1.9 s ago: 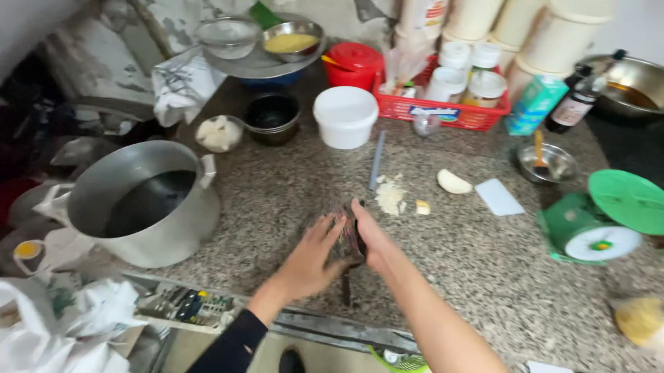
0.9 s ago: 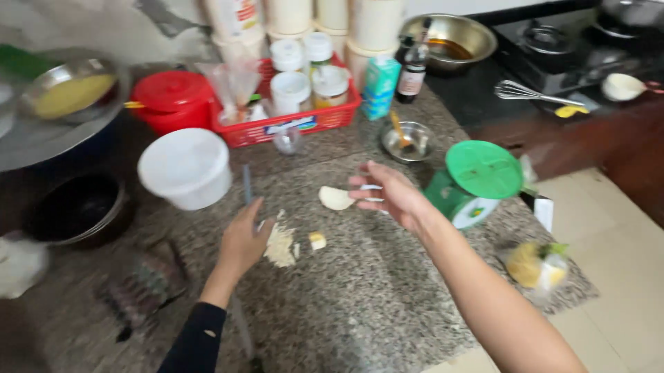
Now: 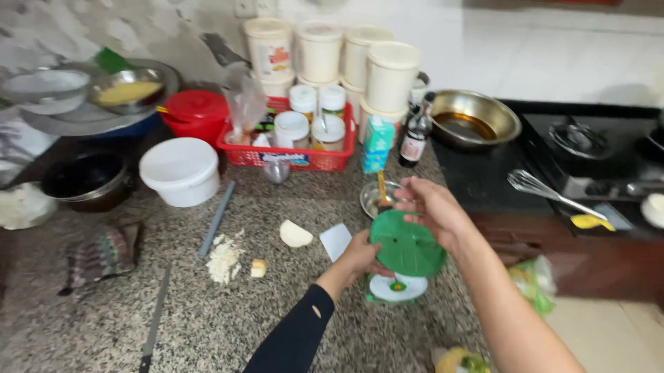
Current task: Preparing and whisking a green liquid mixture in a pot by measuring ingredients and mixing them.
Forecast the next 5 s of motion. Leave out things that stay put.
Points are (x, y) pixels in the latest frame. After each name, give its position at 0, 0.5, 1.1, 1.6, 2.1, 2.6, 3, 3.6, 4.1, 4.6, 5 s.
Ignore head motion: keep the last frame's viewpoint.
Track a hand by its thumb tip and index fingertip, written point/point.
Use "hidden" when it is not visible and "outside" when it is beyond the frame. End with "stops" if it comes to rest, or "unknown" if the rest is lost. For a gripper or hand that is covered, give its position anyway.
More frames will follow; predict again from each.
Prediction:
cream plastic tub with powder and scoop: (319, 54) (319, 54) (319, 54) (319, 54) (320, 52) (318, 51) (292, 66) (259, 234) (297, 303) stops
round labelled tub lid: (319, 30) (319, 30) (319, 30) (319, 30) (318, 29) (317, 28) (290, 43) (258, 207) (294, 280) stops
left hand: (381, 243)/(384, 235) (297, 144)/(302, 142) (283, 51)/(285, 62) (301, 43)/(302, 48) (316, 30)/(305, 37) (304, 44)/(299, 48) (264, 56)/(261, 61) (222, 221)/(216, 227) (268, 306)/(264, 312) (300, 333)/(283, 297) (300, 333)/(291, 293)
right hand: (415, 181)/(403, 183) (349, 114)/(348, 111) (342, 69)/(351, 50) (357, 70)/(361, 44) (354, 69)/(370, 49) (360, 65)/(375, 40) (345, 64)/(355, 53) (300, 197)/(305, 214) (337, 268)/(336, 268) (330, 290)/(331, 279) (330, 289)/(330, 280)

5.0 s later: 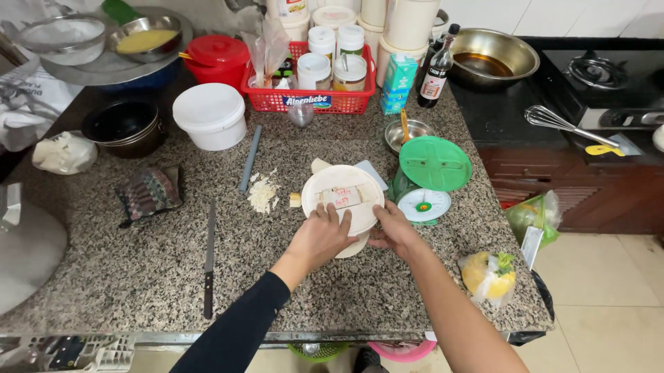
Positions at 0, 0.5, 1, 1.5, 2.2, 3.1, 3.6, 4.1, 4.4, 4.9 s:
cream plastic tub with powder and scoop: (343, 222) (343, 223) (344, 223) (347, 231) (358, 257) outside outside outside outside outside
round labelled tub lid: (342, 199) (342, 198) (344, 199) (346, 206) (357, 229) outside outside outside outside (430, 292)
left hand: (355, 239)/(343, 208) (341, 233)/(343, 213) (339, 234)/(345, 214) (349, 240)/(352, 224) (357, 267)/(360, 258) outside outside outside/(661, 231) outside (356, 289)/(356, 293)
right hand: (375, 208)/(372, 202) (378, 205)/(372, 204) (378, 210)/(376, 207) (370, 232)/(380, 217) (385, 246)/(385, 253) outside outside outside outside (615, 241)/(612, 246)

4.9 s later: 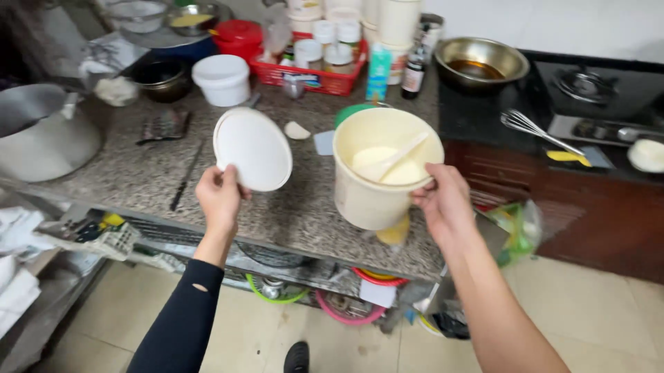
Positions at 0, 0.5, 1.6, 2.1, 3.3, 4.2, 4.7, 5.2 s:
cream plastic tub with powder and scoop: (384, 168) (284, 166) (299, 159) stops
round labelled tub lid: (252, 149) (187, 177) hidden hidden hidden hidden hidden hidden
small cream bowl: (647, 155) (647, 155) (647, 155) (647, 155) (647, 155) (647, 155) (645, 160) outside
left hand: (232, 163)/(235, 170) (172, 191)/(174, 197) (469, 230)/(487, 197) outside unknown
right hand: (431, 165)/(431, 170) (309, 168)/(313, 173) (502, 210)/(472, 189) unknown

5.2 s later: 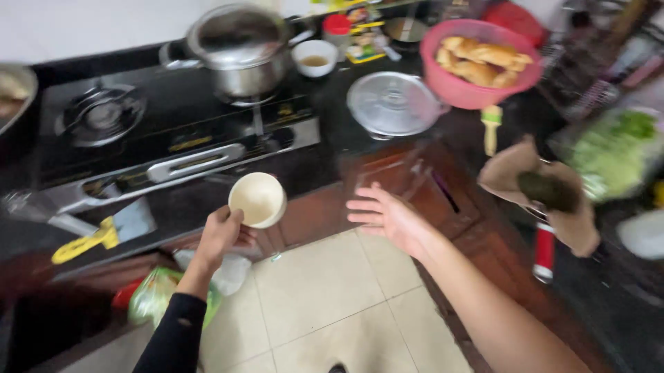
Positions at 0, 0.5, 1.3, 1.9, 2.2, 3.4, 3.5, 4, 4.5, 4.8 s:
small cream bowl: (257, 200) (507, 259) outside outside outside hidden hidden outside outside outside
left hand: (239, 210)/(249, 215) (494, 237)/(499, 238) outside outside outside unknown
right hand: (376, 184)/(356, 192) (573, 242)/(510, 236) outside outside outside unknown

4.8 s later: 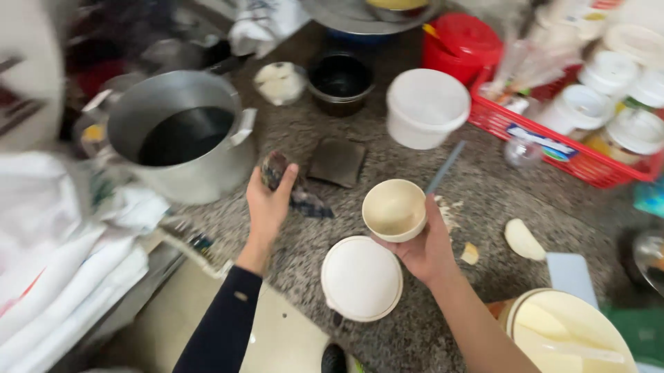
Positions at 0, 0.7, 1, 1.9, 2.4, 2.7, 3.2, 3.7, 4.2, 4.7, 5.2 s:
dark patterned cloth: (285, 181) outside outside outside outside outside outside outside outside outside outside
small cream bowl: (394, 210) outside outside outside outside outside outside outside outside (256, 370) outside
left hand: (290, 169)/(279, 172) outside outside outside outside outside outside outside outside outside outside
right hand: (431, 196)/(399, 193) outside/(226, 364) outside/(220, 338) outside outside outside outside outside outside (288, 337)/(240, 332) outside

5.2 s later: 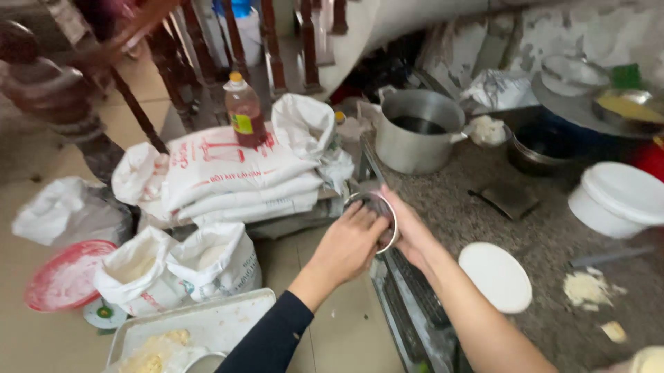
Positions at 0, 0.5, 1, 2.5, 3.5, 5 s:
dark patterned cloth: (373, 218) (332, 194) (319, 187) (499, 238) (458, 215) (458, 215)
small cream bowl: (371, 222) (330, 178) (324, 177) (489, 242) outside outside
left hand: (373, 238)/(378, 216) (322, 187)/(324, 158) (328, 214)/(327, 177) (515, 258)/(514, 215) (601, 246)/(607, 236) outside
right hand: (386, 191)/(372, 199) (359, 174)/(355, 162) (336, 159)/(327, 152) (529, 230)/(498, 230) outside outside

